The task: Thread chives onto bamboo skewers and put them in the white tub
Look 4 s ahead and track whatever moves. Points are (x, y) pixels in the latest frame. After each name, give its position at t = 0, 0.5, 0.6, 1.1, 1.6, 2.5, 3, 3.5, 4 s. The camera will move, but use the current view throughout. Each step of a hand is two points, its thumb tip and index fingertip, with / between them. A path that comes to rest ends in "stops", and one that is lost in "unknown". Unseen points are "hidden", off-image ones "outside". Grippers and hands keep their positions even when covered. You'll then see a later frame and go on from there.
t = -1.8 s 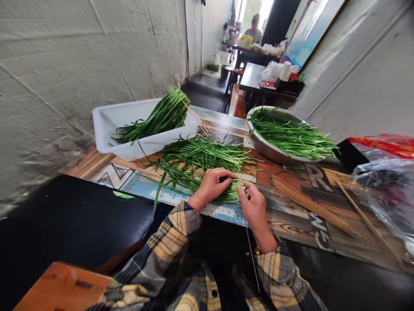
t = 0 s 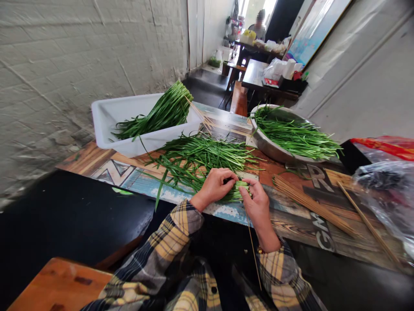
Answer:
bamboo skewer with threaded chives: (239, 190) (238, 191) (238, 192) (229, 165) (233, 151) (238, 159) (240, 163) (235, 164) (234, 165)
left hand: (235, 181)/(238, 184) (236, 183)/(239, 187) (238, 184)/(239, 186) (232, 157)/(226, 156) (228, 146)/(223, 144) (241, 153)/(231, 159) (247, 159)/(233, 166) (242, 155)/(230, 163) (241, 157)/(227, 166)
right hand: (241, 188)/(242, 182) (241, 189)/(241, 184) (242, 187)/(242, 182) (233, 158)/(228, 150) (242, 162)/(235, 165) (244, 164)/(242, 171) (244, 166)/(243, 174) (239, 169)/(233, 177) (239, 170)/(233, 179)

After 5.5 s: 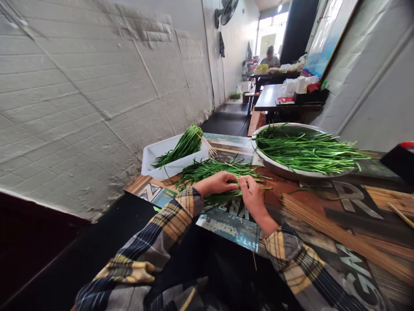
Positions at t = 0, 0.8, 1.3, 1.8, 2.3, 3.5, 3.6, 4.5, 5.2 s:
bamboo skewer with threaded chives: (237, 192) (234, 199) (239, 191) (235, 195) (234, 195) (237, 194) (237, 195) (240, 200) (240, 200)
single chive stalk: hidden hidden hidden hidden hidden (206, 178) (207, 180) (212, 186) (211, 185)
left hand: (240, 189)/(238, 190) (231, 214)/(230, 187) (206, 183)/(215, 174) (190, 182)/(204, 168) (201, 168)/(204, 164) (234, 182)/(238, 181) (235, 182)/(238, 183) (236, 185)/(239, 187) (236, 185)/(240, 185)
right hand: (241, 179)/(238, 183) (239, 189)/(238, 195) (248, 184)/(244, 189) (240, 187)/(239, 193) (241, 186)/(239, 191) (241, 185)/(236, 186) (241, 185)/(237, 186) (242, 191)/(239, 188) (243, 192)/(239, 187)

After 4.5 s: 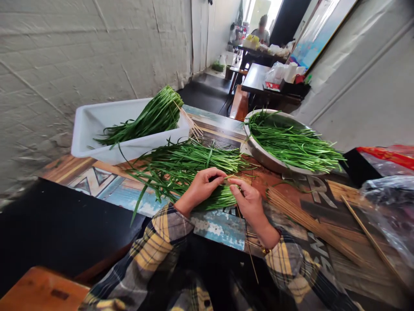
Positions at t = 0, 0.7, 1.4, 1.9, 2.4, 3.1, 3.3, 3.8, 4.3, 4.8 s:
left hand: (225, 178)/(228, 180) (225, 178)/(229, 179) (226, 179)/(229, 180) (228, 180)/(232, 181) (225, 180)/(227, 182) (227, 183)/(230, 187) (229, 186)/(230, 191) (219, 170)/(223, 167) (224, 173)/(223, 176) (224, 177)/(227, 178)
right hand: (232, 187)/(227, 181) (232, 187)/(227, 181) (232, 187)/(226, 181) (232, 187)/(227, 183) (232, 187)/(235, 172) (232, 188)/(234, 183) (232, 187)/(234, 187) (232, 187)/(234, 186) (232, 187)/(233, 185) (232, 186)/(229, 182)

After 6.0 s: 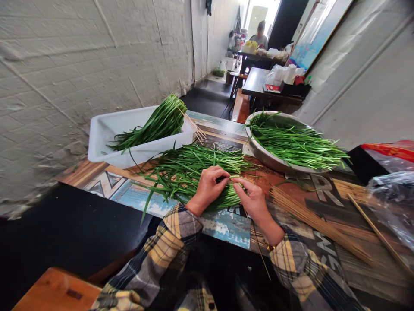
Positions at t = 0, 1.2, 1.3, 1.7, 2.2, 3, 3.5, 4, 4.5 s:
left hand: (229, 178)/(231, 179) (231, 180)/(233, 184) (221, 170)/(225, 170) (205, 162)/(209, 159) (177, 153)/(180, 147) (220, 175)/(220, 176) (214, 167)/(217, 166) (226, 170)/(226, 172) (230, 178)/(230, 178)

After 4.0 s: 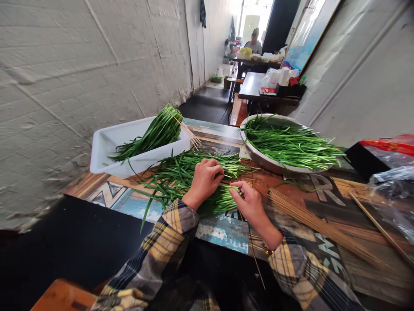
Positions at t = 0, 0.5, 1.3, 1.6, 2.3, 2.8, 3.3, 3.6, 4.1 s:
single chive stalk: (192, 176) (194, 183) (194, 184) (195, 184) (195, 185) (195, 187) hidden hidden hidden
left hand: (223, 175)/(223, 177) (226, 183)/(226, 183) (226, 182)/(228, 183) (226, 182)/(229, 184) (227, 184)/(228, 186) (226, 184)/(229, 187) (223, 182)/(228, 183) (221, 172)/(223, 172) (226, 171)/(226, 174)
right hand: (232, 189)/(231, 187) (232, 190)/(229, 185) (232, 190)/(228, 184) (232, 190)/(228, 184) (232, 190)/(233, 176) (232, 190)/(234, 183) stops

